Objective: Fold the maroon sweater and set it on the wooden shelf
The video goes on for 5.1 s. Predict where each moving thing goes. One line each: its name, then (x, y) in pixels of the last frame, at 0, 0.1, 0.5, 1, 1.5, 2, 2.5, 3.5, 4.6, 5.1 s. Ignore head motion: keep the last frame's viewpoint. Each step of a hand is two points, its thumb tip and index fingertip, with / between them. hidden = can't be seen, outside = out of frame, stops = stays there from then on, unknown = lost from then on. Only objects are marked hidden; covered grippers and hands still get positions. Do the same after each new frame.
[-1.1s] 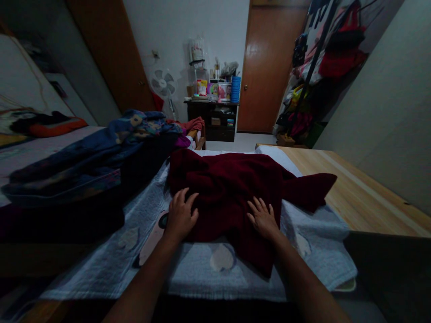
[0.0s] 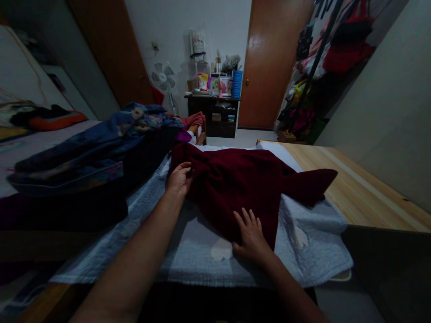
left hand: (192, 170)/(190, 164) (198, 173)/(198, 167) (200, 207)/(202, 180) (196, 192)/(201, 183) (197, 185)/(197, 167) (188, 196)/(192, 194) (211, 156)/(196, 146) (207, 204)/(210, 203) (227, 226)/(234, 220) (237, 251)/(242, 244)
right hand: (238, 244)/(235, 212) (240, 239)/(235, 214) (266, 196)/(261, 194) (230, 233)/(231, 205) (254, 223)/(243, 207) (263, 194)/(260, 199) (237, 216)/(235, 194) (251, 220)/(240, 208) (262, 218)/(255, 215) (258, 233)/(246, 226)

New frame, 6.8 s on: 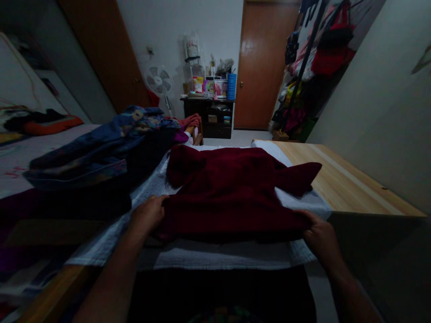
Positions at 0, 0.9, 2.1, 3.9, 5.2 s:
maroon sweater: (230, 191) (228, 194) (224, 188) (225, 179) (224, 183)
left hand: (161, 208)/(170, 199) (200, 215)/(197, 201) (204, 155)/(199, 152) (196, 143)/(196, 142) (216, 162)/(209, 157)
right hand: (300, 229)/(287, 213) (250, 222)/(247, 207) (229, 181)/(231, 176) unknown

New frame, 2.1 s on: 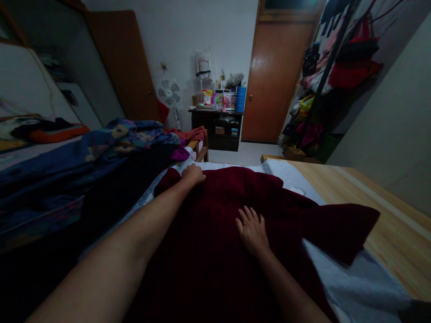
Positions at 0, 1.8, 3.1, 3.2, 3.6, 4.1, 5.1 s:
maroon sweater: (229, 229) (230, 210) stops
left hand: (205, 179)/(199, 173) (197, 162)/(197, 161) (220, 186)/(212, 178) (219, 186)/(212, 178) unknown

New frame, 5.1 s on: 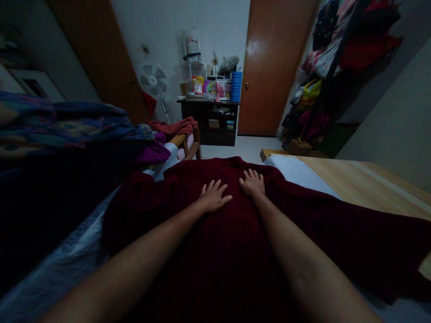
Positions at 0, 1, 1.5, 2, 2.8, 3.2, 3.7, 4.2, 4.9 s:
maroon sweater: (229, 229) (225, 264) (228, 285) (227, 279) (224, 291) (225, 314) (230, 317) outside outside
left hand: (228, 193)/(225, 182) (233, 264)/(233, 239) (246, 294)/(232, 247) unknown
right hand: (241, 179)/(245, 171) (238, 238)/(242, 219) (384, 247)/outside outside/(423, 184) outside/(254, 279) outside outside outside outside

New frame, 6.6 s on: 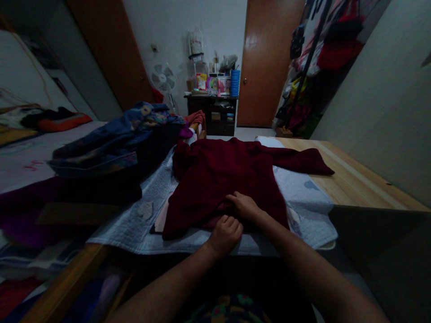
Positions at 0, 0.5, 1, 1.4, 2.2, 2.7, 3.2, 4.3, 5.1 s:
left hand: (240, 230)/(239, 231) (237, 236)/(238, 235) (235, 229)/(236, 228) (228, 234)/(227, 235) (231, 238)/(231, 237) (226, 232)/(236, 223) (226, 234)/(234, 225) (226, 237)/(237, 221) (232, 244)/(236, 222)
right hand: (234, 205)/(226, 197) (233, 198)/(226, 188) (238, 213)/(232, 203) (245, 201)/(236, 192) (266, 219)/(255, 206) (301, 226)/(292, 216) (300, 211)/(296, 210) (285, 180)/(288, 178) (231, 181)/(230, 173)

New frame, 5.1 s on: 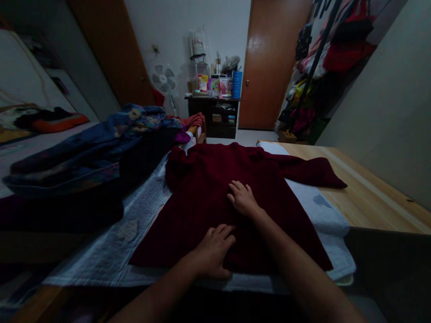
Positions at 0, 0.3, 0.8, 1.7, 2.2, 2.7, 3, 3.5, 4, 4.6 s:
left hand: (229, 278)/(235, 248) (210, 212)/(214, 209) (185, 188)/(192, 183) (193, 206)/(191, 203) (193, 195)/(194, 193) (190, 205)/(195, 198) (174, 213)/(180, 195) (174, 215)/(185, 199) (169, 215)/(171, 203) (162, 235)/(175, 204)
right hand: (230, 195)/(229, 185) (225, 200)/(227, 187) (223, 200)/(226, 187) (223, 200)/(228, 189) (224, 200)/(228, 190) (211, 222)/(209, 208) (204, 230)/(205, 211) unknown

